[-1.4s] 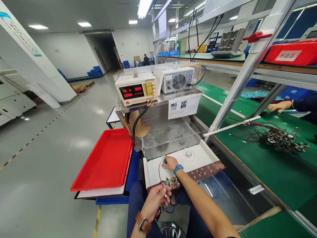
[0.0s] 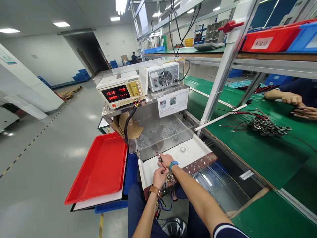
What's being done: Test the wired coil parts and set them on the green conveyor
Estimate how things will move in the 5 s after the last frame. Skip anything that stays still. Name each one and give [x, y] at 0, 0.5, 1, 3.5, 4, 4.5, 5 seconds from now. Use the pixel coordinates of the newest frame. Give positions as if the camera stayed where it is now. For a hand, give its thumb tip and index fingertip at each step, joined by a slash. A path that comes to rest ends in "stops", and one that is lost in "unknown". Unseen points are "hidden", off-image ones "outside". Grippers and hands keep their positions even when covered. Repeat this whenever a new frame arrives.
coil part with red and black wire: hidden hidden hidden hidden outside [180, 158] [159, 159]

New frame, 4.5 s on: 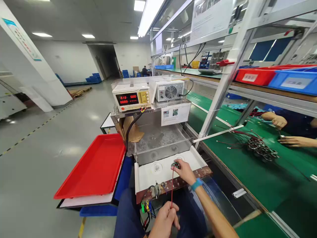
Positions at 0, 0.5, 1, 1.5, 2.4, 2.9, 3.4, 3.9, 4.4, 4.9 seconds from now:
coil part with red and black wire: [176, 165] [155, 165] stops
left hand: [176, 206]/[178, 211] [156, 206]/[161, 216] [156, 181]/[159, 185] [163, 176]/[164, 177] stops
right hand: [172, 166]/[173, 162] [152, 166]/[158, 163] [156, 169]/[157, 165] stops

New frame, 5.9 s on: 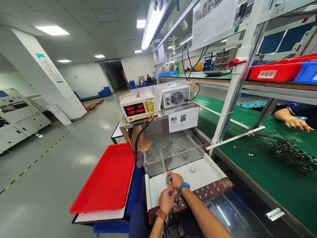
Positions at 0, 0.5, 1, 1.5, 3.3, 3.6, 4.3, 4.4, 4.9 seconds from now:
coil part with red and black wire: hidden hidden hidden hidden outside outside [171, 177] [167, 175] [167, 177]
right hand: [169, 182]/[169, 177] [169, 182]/[169, 177] [169, 182]/[169, 177] [168, 183]/[169, 177] outside outside [168, 179]/[171, 175] [166, 178]/[168, 174] [164, 180]/[170, 174]

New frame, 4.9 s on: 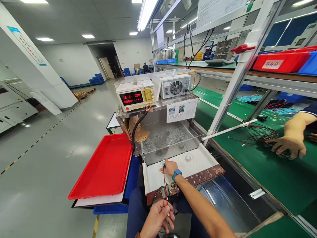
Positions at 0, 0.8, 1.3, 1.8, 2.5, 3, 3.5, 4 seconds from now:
left hand: [170, 204]/[171, 210] [172, 176]/[173, 177] stops

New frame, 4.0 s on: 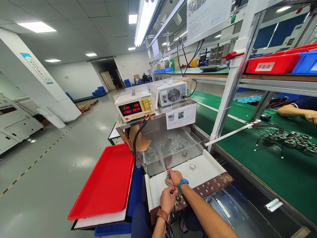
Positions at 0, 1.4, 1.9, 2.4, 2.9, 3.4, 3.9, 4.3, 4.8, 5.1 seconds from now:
coil part with red and black wire: [168, 175] [298, 161] hidden hidden hidden hidden hidden hidden hidden hidden
coil part with red and black wire: hidden hidden hidden outside [177, 179] [167, 175] stops
right hand: [167, 179]/[169, 174] [288, 160]/[302, 157] unknown

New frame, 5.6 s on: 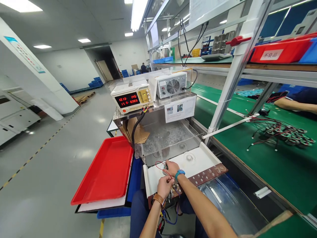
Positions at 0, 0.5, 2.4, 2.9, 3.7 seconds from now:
coil part with red and black wire: [166, 166] [166, 166] outside hidden hidden
right hand: [165, 169]/[166, 165] [164, 169]/[166, 165] outside unknown

